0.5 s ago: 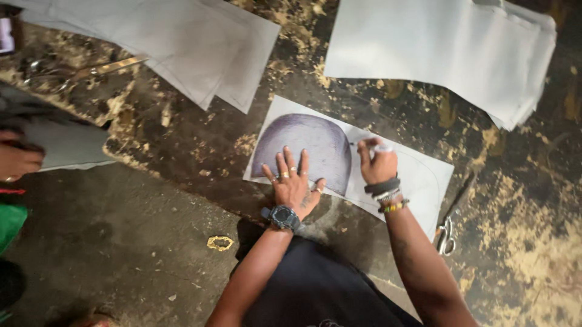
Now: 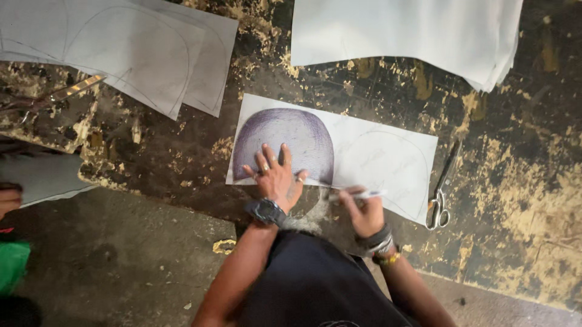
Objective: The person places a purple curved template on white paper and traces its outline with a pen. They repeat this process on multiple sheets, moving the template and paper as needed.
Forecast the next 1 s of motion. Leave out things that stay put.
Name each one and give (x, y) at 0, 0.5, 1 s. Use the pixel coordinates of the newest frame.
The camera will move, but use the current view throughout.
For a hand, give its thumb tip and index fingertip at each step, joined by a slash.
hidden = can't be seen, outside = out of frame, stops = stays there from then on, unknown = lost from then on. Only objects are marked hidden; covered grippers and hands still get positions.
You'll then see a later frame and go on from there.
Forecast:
white pen: (363, 194) (278, 177) (280, 171)
left hand: (305, 170)/(282, 143) (291, 139)/(288, 139) (289, 140)/(287, 135)
right hand: (339, 195)/(338, 194) (268, 183)/(264, 178) (267, 178)/(262, 175)

